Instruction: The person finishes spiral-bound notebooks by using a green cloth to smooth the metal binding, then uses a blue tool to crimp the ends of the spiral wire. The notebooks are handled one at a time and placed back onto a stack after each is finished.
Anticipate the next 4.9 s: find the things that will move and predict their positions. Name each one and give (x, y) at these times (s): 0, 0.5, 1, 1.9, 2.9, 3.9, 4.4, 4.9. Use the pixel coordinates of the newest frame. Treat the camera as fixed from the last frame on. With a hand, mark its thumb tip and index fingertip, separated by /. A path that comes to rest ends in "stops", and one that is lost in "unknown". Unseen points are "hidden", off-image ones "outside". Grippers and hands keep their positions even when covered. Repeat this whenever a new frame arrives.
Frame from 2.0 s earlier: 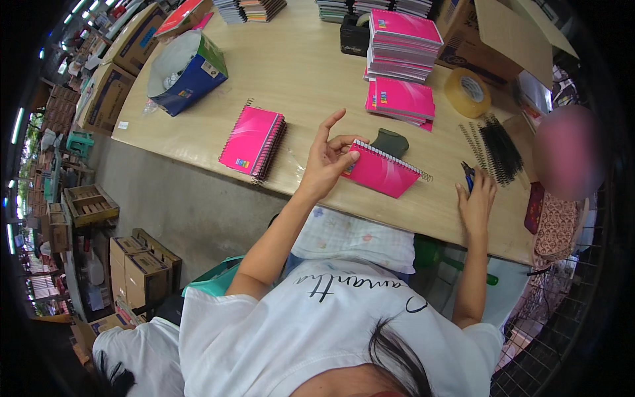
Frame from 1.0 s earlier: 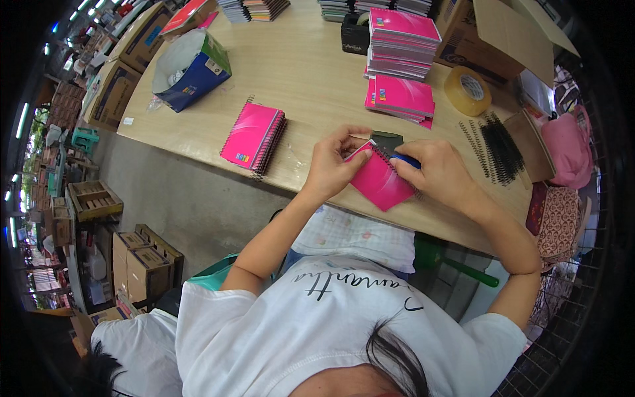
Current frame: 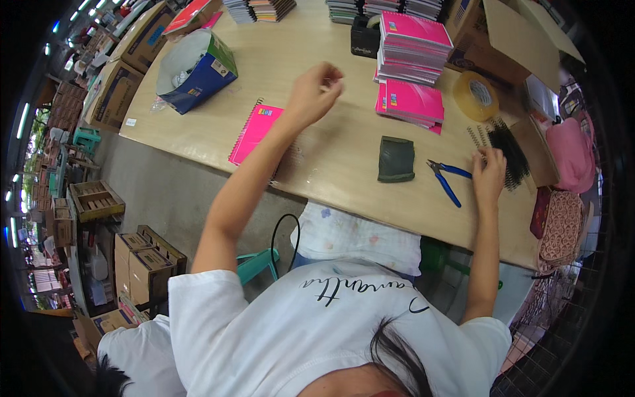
green cloth pad: (396, 159) (396, 159) (396, 159) (396, 159) (421, 171) (406, 155) (379, 156) (387, 147)
pink notebook: (414, 100) (400, 92) (354, 176) (354, 179) (369, 179) (380, 176) (383, 180) (375, 182)
black spiral wire coil: (484, 139) (494, 140) (422, 181) (404, 187) (423, 208) (398, 184) (392, 177) (385, 172)
left hand: (342, 83)/(339, 77) (380, 82)/(365, 81) (339, 174)/(340, 162) (346, 173)/(340, 167) (369, 180)/(349, 160) (361, 163)/(350, 139) (359, 162)/(348, 135) (356, 160)/(335, 120)
right hand: (474, 155)/(481, 150) (492, 139)/(497, 131) (418, 183)/(412, 170) (395, 185)/(395, 179) (428, 165)/(408, 165) (416, 150)/(397, 147) (387, 156)/(380, 147) (442, 176)/(453, 156)

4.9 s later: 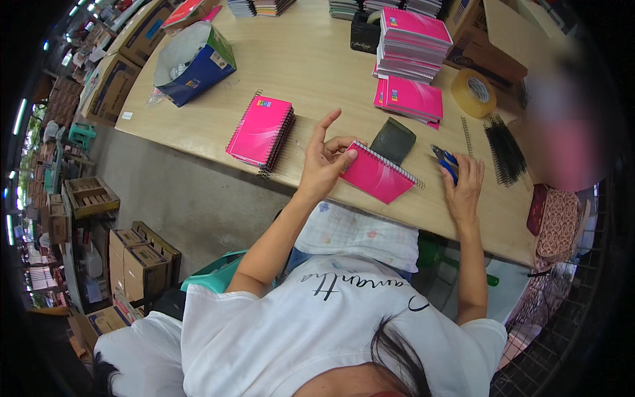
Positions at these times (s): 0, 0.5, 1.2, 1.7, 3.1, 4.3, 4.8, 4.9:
green cloth pad: (393, 141) (393, 141) (393, 141) (393, 141) (393, 141) (393, 141) (400, 169) (408, 173)
blue-handled pliers: (447, 163) (414, 140) (450, 163) (417, 155) (446, 157) stops
pink notebook: (377, 174) (379, 182) (257, 128) (264, 125) (257, 129) stops
pink notebook: (414, 97) (414, 97) (414, 97) (414, 97) (367, 181) (369, 176) (361, 172) (361, 170)
black spiral wire coil: (387, 164) (394, 172) (240, 113) (245, 113) (239, 119) stops
black spiral wire coil: (467, 137) (467, 137) (467, 137) (467, 137) (420, 173) (434, 181) (409, 199) (411, 198)
left hand: (358, 152)/(338, 112) (366, 156)/(344, 113) (226, 139)/(218, 125) (272, 148)/(251, 124) (338, 178)/(355, 162) (365, 174)/(354, 164) (364, 176)/(338, 154) (365, 175)/(339, 153)
right hand: (442, 172)/(453, 153) (406, 159)/(401, 136) (448, 167)/(453, 157) (415, 163)/(428, 148) (421, 178)/(416, 165) (398, 184)/(397, 162) (405, 186)/(393, 173) (424, 185)/(404, 172)

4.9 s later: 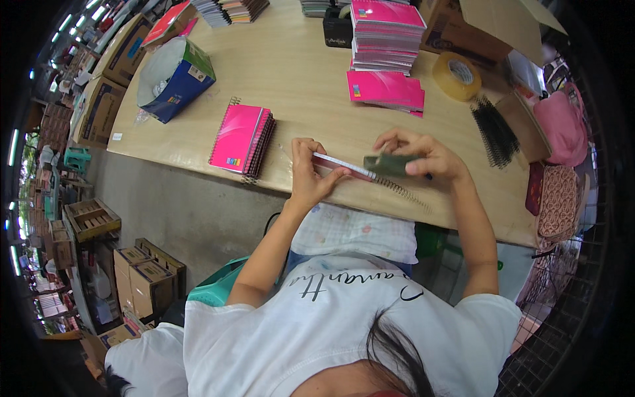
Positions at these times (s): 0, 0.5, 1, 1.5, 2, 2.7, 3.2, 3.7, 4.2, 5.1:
green cloth pad: (390, 165) (386, 147) (374, 159) (362, 143) (350, 145) (338, 147) stops
blue-handled pliers: (430, 143) (430, 143) (430, 143) (430, 143) (430, 143) (387, 141) (373, 159) (412, 149) (423, 156) (423, 156)
pink notebook: (344, 167) (359, 167) (357, 169) (365, 173) (366, 172) (360, 177) (359, 180) (239, 131) stops
pink notebook: (378, 86) (378, 86) (378, 86) (378, 86) (378, 86) (378, 86) (378, 86) (378, 86) (378, 86) (337, 156)
black spiral wire coil: (398, 190) (398, 182) (385, 182) (372, 170) (371, 167) (371, 166) (369, 171) (246, 144) stops
left hand: (350, 170)/(321, 151) (365, 171)/(339, 147) (333, 156)/(324, 142) (336, 154)/(324, 134) (337, 153)/(324, 131) (340, 156)/(320, 117) (341, 154)/(322, 116) (251, 103)/(258, 100) (272, 99)/(277, 86) (297, 156)/(319, 131)
right hand: (409, 175)/(387, 164) (385, 159)/(379, 142) (374, 160)/(368, 146) (365, 154)/(357, 143) (356, 149)/(352, 142) (398, 146)/(393, 122) (380, 166)/(380, 146) (420, 154)/(425, 136) (385, 180)/(385, 148) (480, 125)/(479, 115)

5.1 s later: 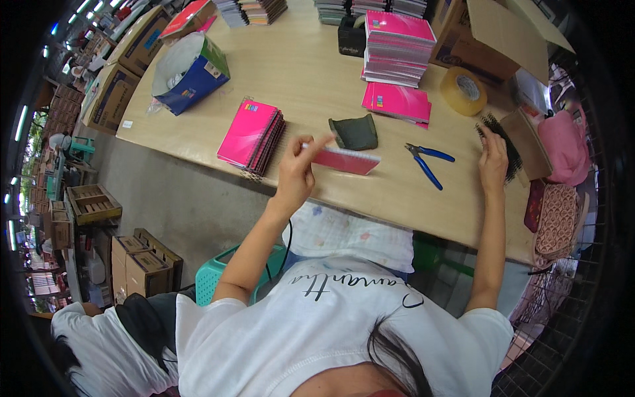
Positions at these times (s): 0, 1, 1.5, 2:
green cloth pad: (354, 133) (354, 133) (350, 136) (396, 152)
pink notebook: (343, 161) (351, 168) (349, 171) (356, 167)
black spiral wire coil: (485, 137) (392, 172) (399, 179) (408, 197)
left hand: (305, 158)/(327, 136) (347, 166)/(337, 159) (355, 174)/(339, 161) (364, 172)/(340, 149)
right hand: (483, 141)/(483, 131) (385, 179)/(387, 166) (366, 132)/(375, 124) (404, 173)/(381, 153)

